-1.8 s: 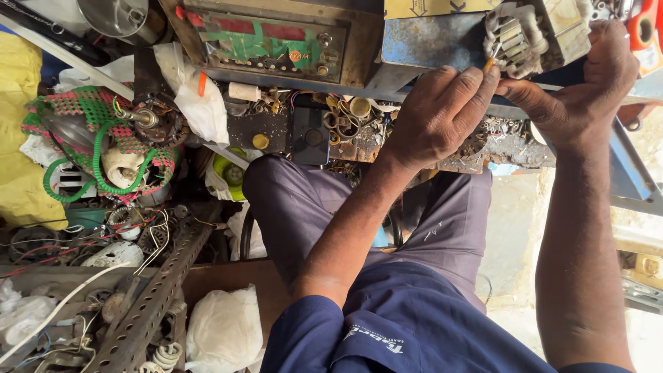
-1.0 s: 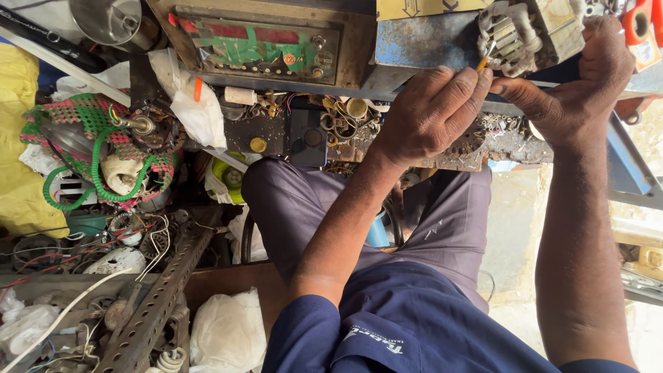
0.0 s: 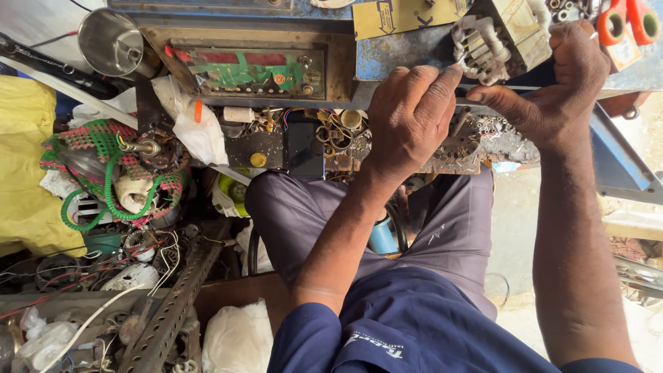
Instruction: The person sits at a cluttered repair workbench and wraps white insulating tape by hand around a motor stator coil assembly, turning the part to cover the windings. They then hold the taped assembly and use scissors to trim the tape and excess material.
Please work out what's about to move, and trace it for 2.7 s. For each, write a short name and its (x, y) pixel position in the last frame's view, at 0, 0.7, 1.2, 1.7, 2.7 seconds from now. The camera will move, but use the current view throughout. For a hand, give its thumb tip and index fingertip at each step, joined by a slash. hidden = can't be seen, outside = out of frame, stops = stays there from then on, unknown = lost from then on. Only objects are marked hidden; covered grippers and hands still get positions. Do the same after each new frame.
left hand: (455, 91)/(460, 66) (454, 87)/(455, 68) (456, 96)/(462, 68) (457, 95)/(462, 70) (464, 75)/(458, 63)

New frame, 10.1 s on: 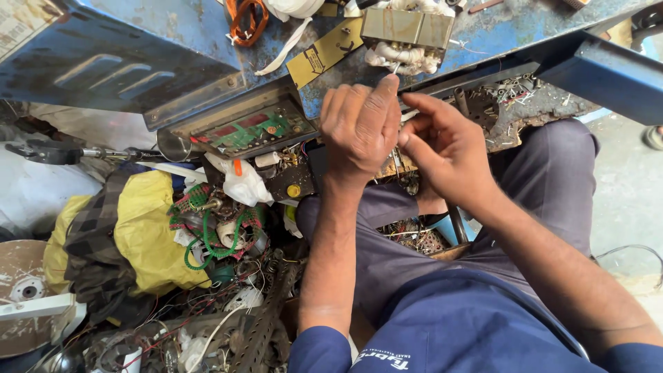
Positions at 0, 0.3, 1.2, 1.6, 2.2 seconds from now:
motor stator with white-taped windings: (407, 33) (407, 33) (462, 18) (476, 28) (476, 28)
small yellow and green screwdriver: (395, 73) (398, 90) (357, 66) (357, 66) (375, 68)
left hand: (391, 90)/(391, 74) (402, 115)/(398, 91) (325, 61)/(329, 50) (327, 70)/(335, 49) (375, 79)/(365, 72)
right hand: (403, 138)/(408, 99) (418, 132)/(423, 93) (463, 55)/(491, 2) (435, 221)/(437, 193) (526, 32)/(534, 5)

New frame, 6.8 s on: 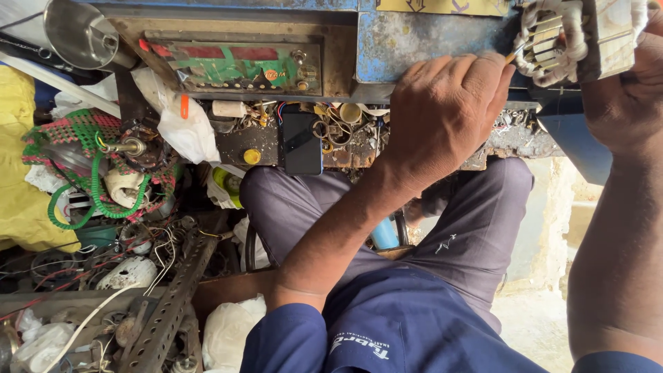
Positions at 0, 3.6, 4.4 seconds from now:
left hand: (514, 72)/(495, 70) (511, 50)/(509, 43) (518, 18)/(500, 11)

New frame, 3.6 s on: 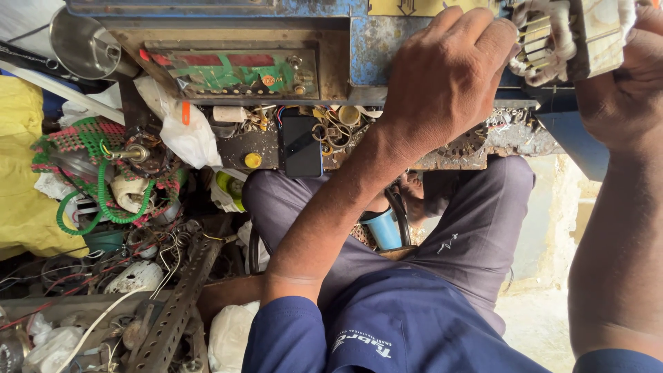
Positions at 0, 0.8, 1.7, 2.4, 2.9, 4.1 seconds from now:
motor stator with white-taped windings: hidden (571, 27) (586, 54) (584, 61) (587, 67) (604, 109)
left hand: (503, 51)/(500, 43) (510, 19)/(492, 12) (496, 84)/(512, 52) (499, 70)/(507, 52) (502, 83)/(516, 49) (522, 78)/(526, 65)

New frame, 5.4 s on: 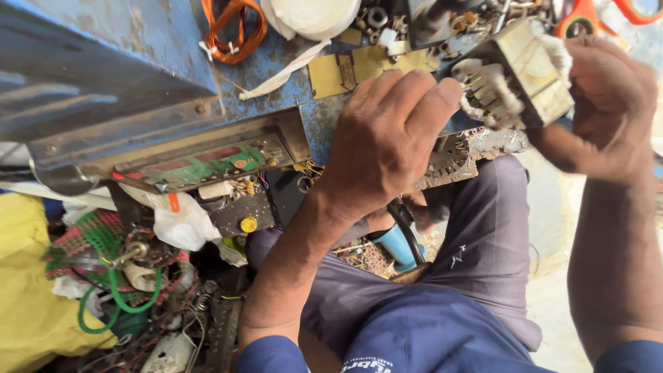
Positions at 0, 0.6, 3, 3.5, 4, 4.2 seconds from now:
motor stator with white-taped windings: (516, 79) (532, 43) (545, 41) stops
small yellow and green screwdriver: hidden (445, 80) (448, 92) (434, 93) (470, 99) (473, 95)
orange-handled scissors: (599, 13) (599, 13) (599, 13) (591, 27) (650, 153) (570, 175)
left hand: (440, 119)/(453, 85) (424, 117)/(431, 94) (431, 98)/(420, 98) (414, 103)/(403, 100) (463, 119)/(460, 104) (475, 112)/(469, 101)
right hand: (524, 120)/(529, 66) (528, 79)/outside (613, 15)/(593, 29) (607, 26)/(589, 34) (642, 186)/(586, 183) (571, 179)/(558, 168)

